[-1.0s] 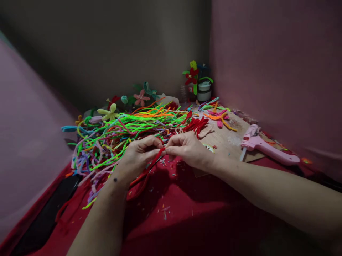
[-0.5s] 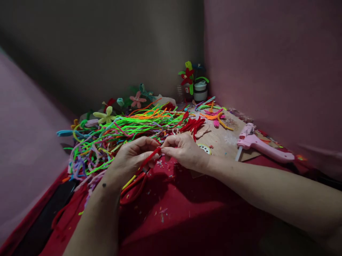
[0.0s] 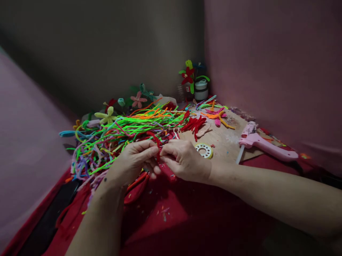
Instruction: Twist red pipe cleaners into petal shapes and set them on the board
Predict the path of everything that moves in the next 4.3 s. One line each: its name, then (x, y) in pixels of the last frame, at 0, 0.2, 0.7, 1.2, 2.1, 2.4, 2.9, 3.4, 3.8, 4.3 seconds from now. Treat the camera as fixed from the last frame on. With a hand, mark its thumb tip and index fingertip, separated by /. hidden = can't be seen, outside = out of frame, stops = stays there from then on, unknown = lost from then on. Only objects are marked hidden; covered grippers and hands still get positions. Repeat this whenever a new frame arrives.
red pipe cleaner petal: (158, 143) (163, 140) (165, 138) (165, 138) (159, 146) (159, 149) (161, 136) (159, 139) (162, 140) (163, 137)
left hand: (161, 151)/(159, 157) (163, 146)/(163, 153) (162, 150)/(162, 150) (163, 148)/(160, 151) (160, 149)/(157, 155) (159, 147)/(158, 153) (163, 153)/(161, 156) (169, 150)/(166, 155) (165, 150)/(164, 153) (167, 151)/(165, 151)
right hand: (165, 157)/(165, 163) (165, 151)/(165, 158) (167, 147)/(166, 154) (166, 148)/(165, 154) (164, 144)/(156, 143) (161, 151)/(168, 161) (166, 139)/(169, 144) (163, 144)/(166, 145) (166, 146)/(165, 145) (165, 138)/(169, 143)

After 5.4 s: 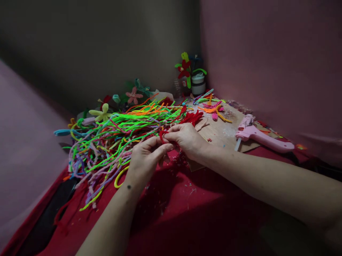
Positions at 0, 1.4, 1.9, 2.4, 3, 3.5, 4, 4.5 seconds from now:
red pipe cleaner petal: (162, 134) (166, 133) (165, 136) (164, 138) (155, 131) (155, 132) (150, 131) (152, 133)
left hand: (171, 145)/(169, 153) (166, 142)/(166, 138) (166, 143)/(167, 144) (167, 144)/(165, 148) (158, 142)/(154, 141) (155, 141)/(152, 140) (155, 140)/(154, 141) (159, 143)/(157, 140)
right hand: (165, 139)/(167, 141) (168, 134)/(170, 134) (165, 131)/(167, 137) (163, 135)/(164, 139) (162, 134)/(162, 138) (165, 144)/(170, 150) (158, 136)/(160, 131) (157, 138)/(162, 138)

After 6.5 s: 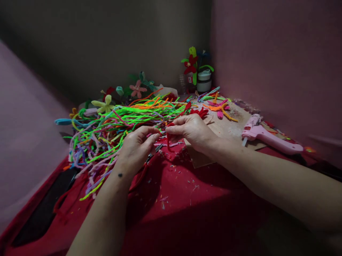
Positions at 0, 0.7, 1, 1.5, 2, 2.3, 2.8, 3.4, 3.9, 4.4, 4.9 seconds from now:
red pipe cleaner petal: (168, 134) (165, 130) (163, 130) (162, 130) (162, 131) (162, 131) (162, 132) (161, 138) (162, 135) (164, 135) (166, 134)
left hand: (162, 137)/(162, 135) (168, 134)/(165, 135) (170, 137)/(165, 137) (168, 136)/(164, 136) (165, 134)/(162, 136) (164, 133)/(162, 133) (164, 136)/(163, 135) (165, 145)/(164, 139) (165, 140)/(160, 133) (163, 135)/(162, 137) (166, 135)/(166, 133)
right hand: (163, 130)/(169, 133) (168, 133)/(167, 136) (168, 136)/(167, 139) (164, 139)/(166, 139) (166, 138)/(166, 142) (165, 138)/(167, 145) (164, 138)/(165, 143) (166, 141)/(165, 145) (165, 140)/(166, 146) (164, 142)/(168, 149) (160, 142)/(172, 148)

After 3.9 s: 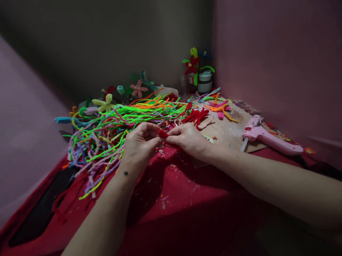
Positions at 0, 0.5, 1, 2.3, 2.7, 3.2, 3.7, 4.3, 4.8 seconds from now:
red pipe cleaner petal: (163, 134) (165, 134) (167, 133) (170, 121) (169, 127) (166, 127) (168, 125) stops
left hand: (166, 140)/(161, 132) (164, 134)/(163, 136) (168, 135)/(167, 133) (165, 131)/(165, 132) (172, 132)/(170, 141) (169, 132)/(167, 140) stops
right hand: (166, 140)/(166, 146) (165, 141)/(169, 148) (161, 141)/(172, 148) (169, 120)/(170, 121) (171, 120)/(169, 124) (167, 123)/(168, 129) (168, 128)/(176, 131) (166, 129)/(171, 131) (166, 126)/(170, 130)

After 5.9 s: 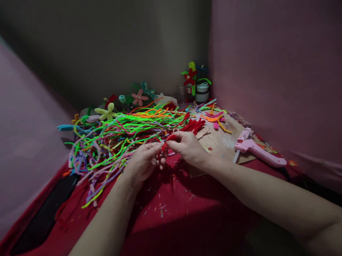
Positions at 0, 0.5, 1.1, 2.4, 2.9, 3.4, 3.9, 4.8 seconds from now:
red pipe cleaner petal: (169, 139) (171, 140) (173, 138) (175, 116) (184, 118) stops
left hand: (166, 144)/(165, 152) (165, 150)/(166, 156) (168, 149)/(166, 156) (173, 124)/(170, 129) (179, 120)/(177, 123) (144, 131)/(143, 132) (105, 140)/(105, 138) (108, 144)/(107, 138)
right hand: (168, 143)/(167, 146) (169, 146)/(171, 148) (170, 142)/(169, 146) (161, 150)/(163, 159) (159, 152)/(162, 159) (159, 159)/(163, 167) (159, 164)/(166, 172) (159, 167)/(168, 175)

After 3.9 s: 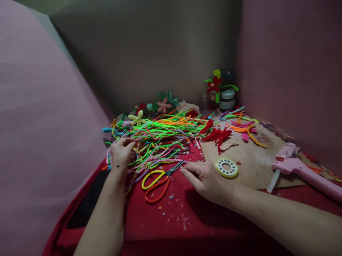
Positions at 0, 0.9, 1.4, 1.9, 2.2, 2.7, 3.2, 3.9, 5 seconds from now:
red pipe cleaner: hidden hidden hidden hidden hidden (139, 136) (139, 136) (143, 137) (41, 132)
left hand: (136, 142)/(136, 141) (137, 146)/(137, 140) (142, 148)/(145, 145) (144, 153)/(149, 148) (146, 154)/(148, 149) (131, 150)/(136, 147) (132, 149)/(136, 149) (136, 145)/(139, 146) outside
right hand: (184, 172)/(191, 181) (184, 175)/(192, 185) (173, 166)/(175, 174) (152, 141)/(144, 138) (153, 141)/(148, 140) (156, 142)/(150, 143) (154, 134)/(152, 134) (154, 135)/(152, 134) (147, 148)/(139, 135)

